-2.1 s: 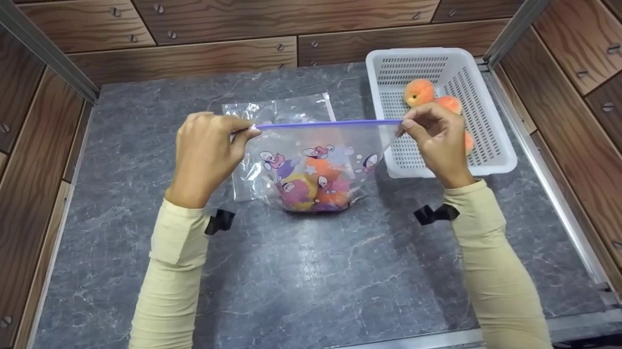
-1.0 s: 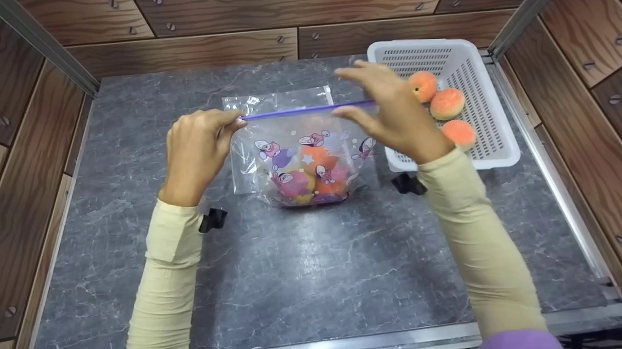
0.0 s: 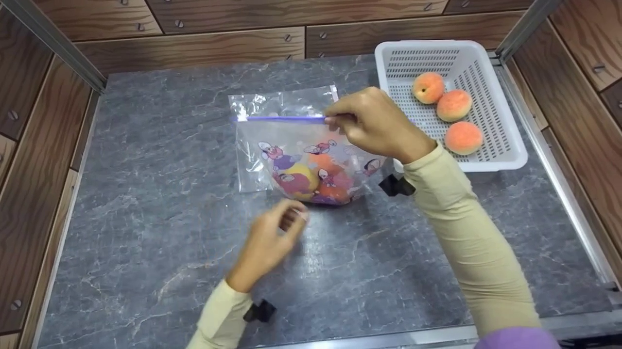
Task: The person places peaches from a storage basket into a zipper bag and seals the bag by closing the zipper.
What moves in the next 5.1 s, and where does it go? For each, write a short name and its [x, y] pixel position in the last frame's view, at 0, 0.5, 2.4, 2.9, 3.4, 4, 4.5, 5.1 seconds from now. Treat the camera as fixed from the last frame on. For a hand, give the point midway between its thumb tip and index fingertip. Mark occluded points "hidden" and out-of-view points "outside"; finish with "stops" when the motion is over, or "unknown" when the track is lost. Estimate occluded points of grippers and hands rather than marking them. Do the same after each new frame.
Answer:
purple-zipper bag of peaches: [309, 162] [297, 150] [220, 140] [217, 143] [219, 155] [221, 159] [226, 163] [225, 166]
left hand: [317, 215] [308, 183] unknown
right hand: [338, 124] [324, 127] [253, 189] [251, 186] [255, 198] [261, 208] [329, 149] [357, 155]

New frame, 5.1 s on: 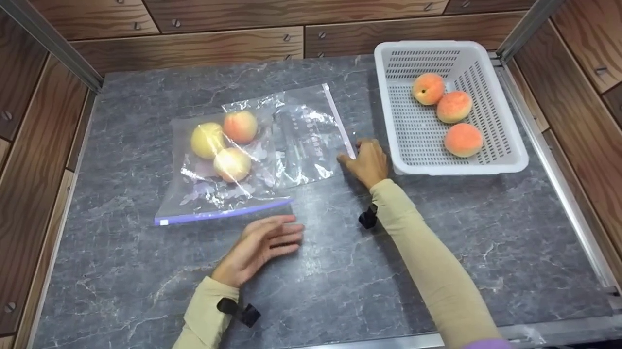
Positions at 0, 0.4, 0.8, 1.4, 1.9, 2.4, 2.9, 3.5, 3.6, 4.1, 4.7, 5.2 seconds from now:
clear pink-zipper bag: [296, 138] [297, 139] [297, 144] [301, 141] [300, 135] [302, 131] [305, 127] [322, 144] [323, 144] [323, 151] [330, 172] [326, 177]
left hand: [299, 222] [340, 219] [348, 199] [347, 168] [344, 160] [340, 155] [351, 148] [364, 161] [365, 165] [356, 170] [340, 159] [300, 160]
right hand: [356, 157] [357, 164] [357, 174] [355, 173] [346, 175] [346, 156] [350, 149] [362, 141] [362, 143] [361, 150] [364, 157] [388, 157]

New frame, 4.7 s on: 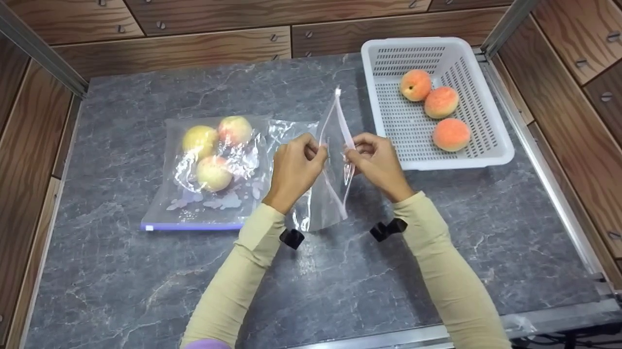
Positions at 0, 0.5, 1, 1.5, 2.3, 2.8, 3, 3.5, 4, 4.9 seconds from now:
clear pink-zipper bag: [319, 170] [315, 175] [314, 174] [316, 180] [314, 180] [314, 178] [314, 178] [311, 180] [310, 181] [313, 184]
orange peach: [451, 135] [451, 135] [451, 135] [451, 135] [451, 135] [451, 135] [451, 135] [449, 136] [434, 101] [337, 128]
left hand: [330, 157] [291, 159] [283, 164] [304, 165] [318, 168] [319, 169] [319, 168] [318, 168] [319, 168] [328, 163]
right hand: [354, 155] [378, 154] [383, 154] [368, 160] [427, 100] [443, 122] [444, 131] [445, 139] [435, 102] [354, 120]

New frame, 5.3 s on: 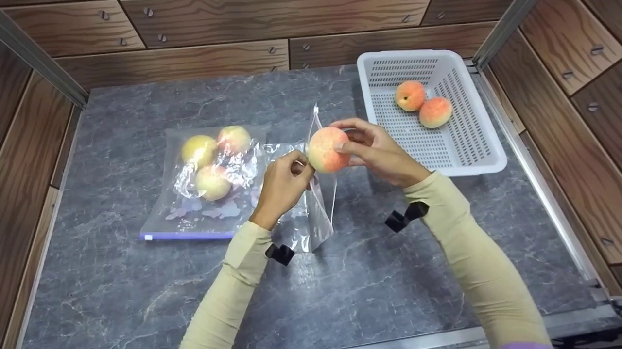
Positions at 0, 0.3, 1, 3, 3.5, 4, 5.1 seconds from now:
orange peach: [329, 149] [330, 154] [326, 164] [308, 188] [306, 191] [302, 194] [302, 194]
right hand: [343, 143] [340, 151] [326, 172] [312, 179] [316, 185] [329, 180] [437, 97]

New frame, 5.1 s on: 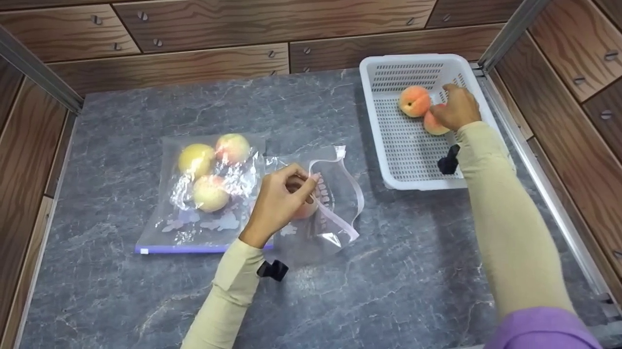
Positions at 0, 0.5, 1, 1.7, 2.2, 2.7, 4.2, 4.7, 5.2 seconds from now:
orange peach: [436, 120] [437, 123] [435, 130] [438, 115] [399, 122] [346, 165] [325, 198] [329, 211] [327, 217]
right hand: [443, 104] [442, 120] [436, 132] [439, 111] [404, 117] [359, 155] [335, 196] [339, 209] [336, 216]

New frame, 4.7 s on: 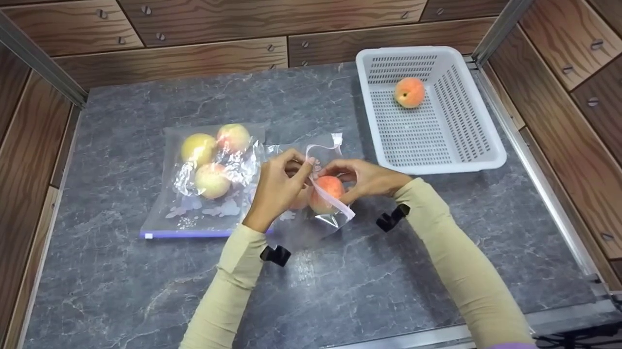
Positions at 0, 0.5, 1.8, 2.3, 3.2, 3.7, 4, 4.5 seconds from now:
orange peach: [327, 194] [325, 200] [317, 208] stops
orange peach: [409, 92] [409, 92] hidden [407, 90] [407, 99] [408, 105] [411, 106] [411, 90]
right hand: [336, 194] [334, 201] [394, 102] [414, 92] [413, 104] [411, 110] [414, 111] [413, 96]

